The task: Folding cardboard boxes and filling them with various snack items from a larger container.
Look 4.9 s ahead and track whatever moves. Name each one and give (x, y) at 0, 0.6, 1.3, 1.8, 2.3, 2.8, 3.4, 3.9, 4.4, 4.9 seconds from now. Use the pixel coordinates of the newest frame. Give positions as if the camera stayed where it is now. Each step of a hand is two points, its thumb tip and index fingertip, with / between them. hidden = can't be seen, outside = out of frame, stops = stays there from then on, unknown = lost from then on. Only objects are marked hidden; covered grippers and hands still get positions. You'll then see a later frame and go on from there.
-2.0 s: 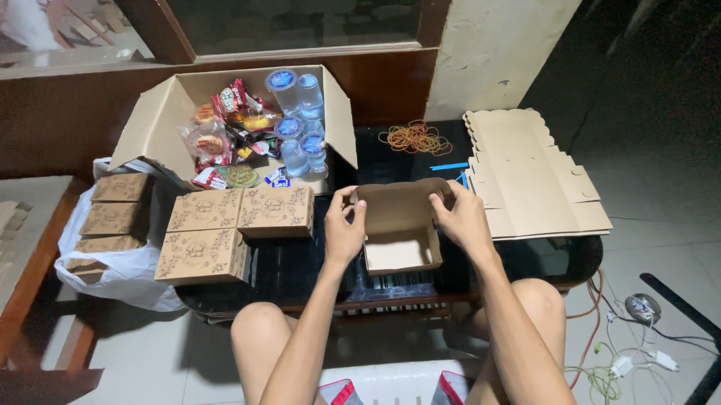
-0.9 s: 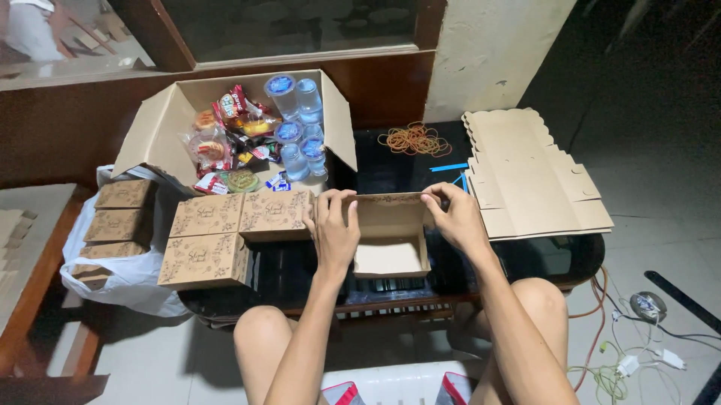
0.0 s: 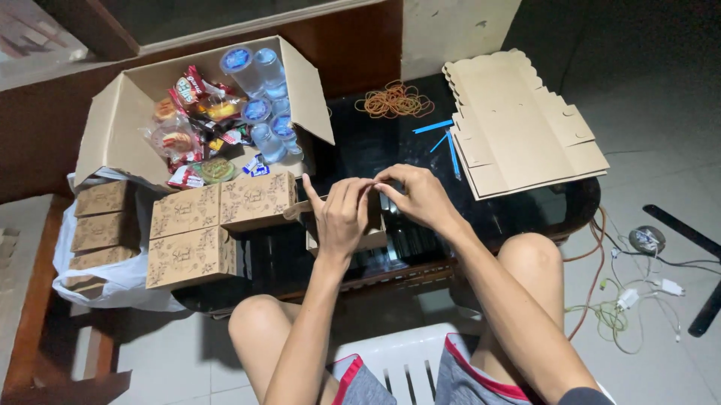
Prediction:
small brown cardboard snack box with scalloped lid: (349, 219) (389, 202) (400, 215) (400, 216) (395, 223) (393, 228) (395, 226) (394, 223) (397, 223) (371, 212)
left hand: (367, 188)/(370, 184) (346, 184)/(349, 178) (350, 183)/(352, 175) (348, 178)/(353, 174) (358, 190)/(352, 173) (362, 190)/(361, 182) (362, 189)/(367, 180) (362, 207)/(370, 201) (354, 190)/(363, 181) (322, 185)/(313, 173)
right hand: (379, 187)/(374, 182) (421, 157)/(416, 152) (375, 188)/(371, 175) (389, 170)/(382, 167) (382, 178)/(375, 174) (371, 187)/(373, 179) (383, 186)/(380, 181) (384, 183)/(380, 180) (381, 184)/(380, 181) (410, 170)/(405, 162)

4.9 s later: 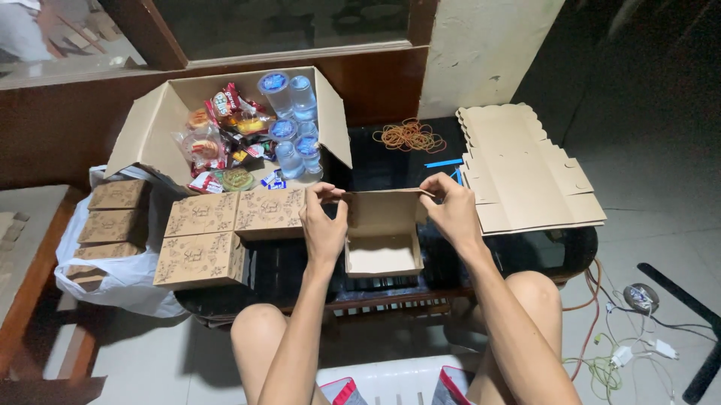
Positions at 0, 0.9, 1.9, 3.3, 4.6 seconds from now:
small brown cardboard snack box with scalloped lid: (383, 232) (362, 239) (358, 239) (362, 249) (372, 221)
left hand: (340, 202)/(334, 190) (384, 221)/(368, 204) (377, 212)/(378, 204) (377, 214)/(376, 203) (345, 200)/(337, 186)
right hand: (423, 197)/(420, 190) (384, 214)/(391, 211) (390, 207)/(380, 202) (388, 234)/(391, 236) (403, 204)/(396, 181)

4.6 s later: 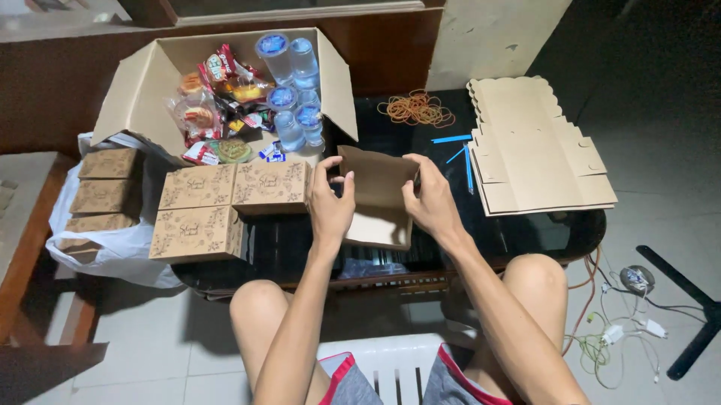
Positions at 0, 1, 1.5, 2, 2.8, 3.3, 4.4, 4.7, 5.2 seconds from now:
small brown cardboard snack box with scalloped lid: (377, 199) (375, 198) (376, 202) (376, 202) (376, 203) (379, 201) (350, 183) stops
left hand: (349, 176)/(341, 160) (346, 175)/(331, 149) (350, 179)/(342, 165) (336, 178)/(340, 162) (336, 179)/(334, 169) (338, 178)/(337, 171) (386, 192)/(388, 189) (384, 192)/(386, 189) (390, 193)/(388, 189)
right hand: (410, 181)/(404, 157) (419, 171)/(417, 144) (405, 177)/(411, 162) (423, 173)/(414, 163) (422, 173)/(425, 167) (425, 180)/(432, 185) (391, 187)/(394, 180) (393, 199)/(394, 189) (388, 200)/(395, 190)

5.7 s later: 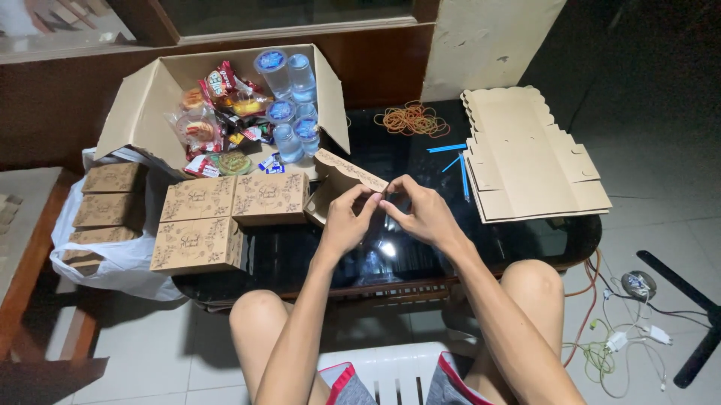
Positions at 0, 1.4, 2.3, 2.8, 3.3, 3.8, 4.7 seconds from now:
small brown cardboard snack box with scalloped lid: (344, 194) (342, 194) (344, 193) (343, 192) (343, 193) (344, 194) (355, 209)
left hand: (381, 196)/(382, 197) (383, 198)/(378, 199) (380, 199)/(380, 198) (377, 200)/(380, 199) (378, 200)/(382, 197) (374, 198)/(365, 193) (366, 195)/(366, 195)

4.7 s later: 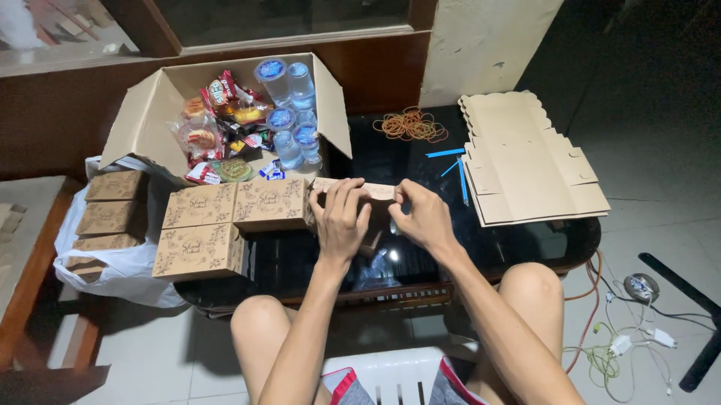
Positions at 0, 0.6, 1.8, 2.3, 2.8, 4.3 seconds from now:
small brown cardboard snack box with scalloped lid: (355, 214) (401, 203) (416, 193) (416, 193) (414, 188) (412, 185)
left hand: (366, 200)/(365, 200) (371, 205)/(366, 198) (374, 200)/(377, 184) (374, 202)/(371, 184) (375, 202)/(370, 185) (374, 207)/(378, 188)
right hand: (394, 207)/(401, 205) (413, 181)/(414, 180) (384, 194)/(382, 197) (385, 193)/(383, 196) (383, 196)/(381, 197) (380, 199)/(374, 197)

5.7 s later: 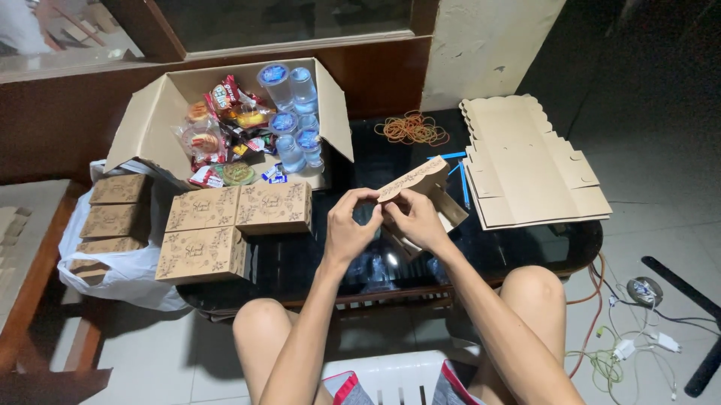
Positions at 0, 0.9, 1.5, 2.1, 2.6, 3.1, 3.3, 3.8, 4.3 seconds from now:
small brown cardboard snack box with scalloped lid: (421, 206) (421, 203) (418, 202) (398, 207) (394, 214) (395, 212) (395, 211) (391, 219) (390, 233)
left hand: (380, 207)/(380, 196) (379, 205)/(384, 194) (382, 215)/(375, 186) (368, 214)/(354, 179) (352, 215)/(354, 188) (360, 209)/(354, 203) (363, 213)/(359, 203) (355, 221)/(363, 208) (381, 228)/(388, 217)
right hand: (384, 203)/(379, 203) (380, 210)/(381, 205) (397, 219)/(397, 218) (425, 218)/(430, 209) (428, 210)/(437, 192) (432, 198)/(438, 195) (430, 199)/(436, 181) (409, 211)/(419, 206) (398, 218)/(396, 215)

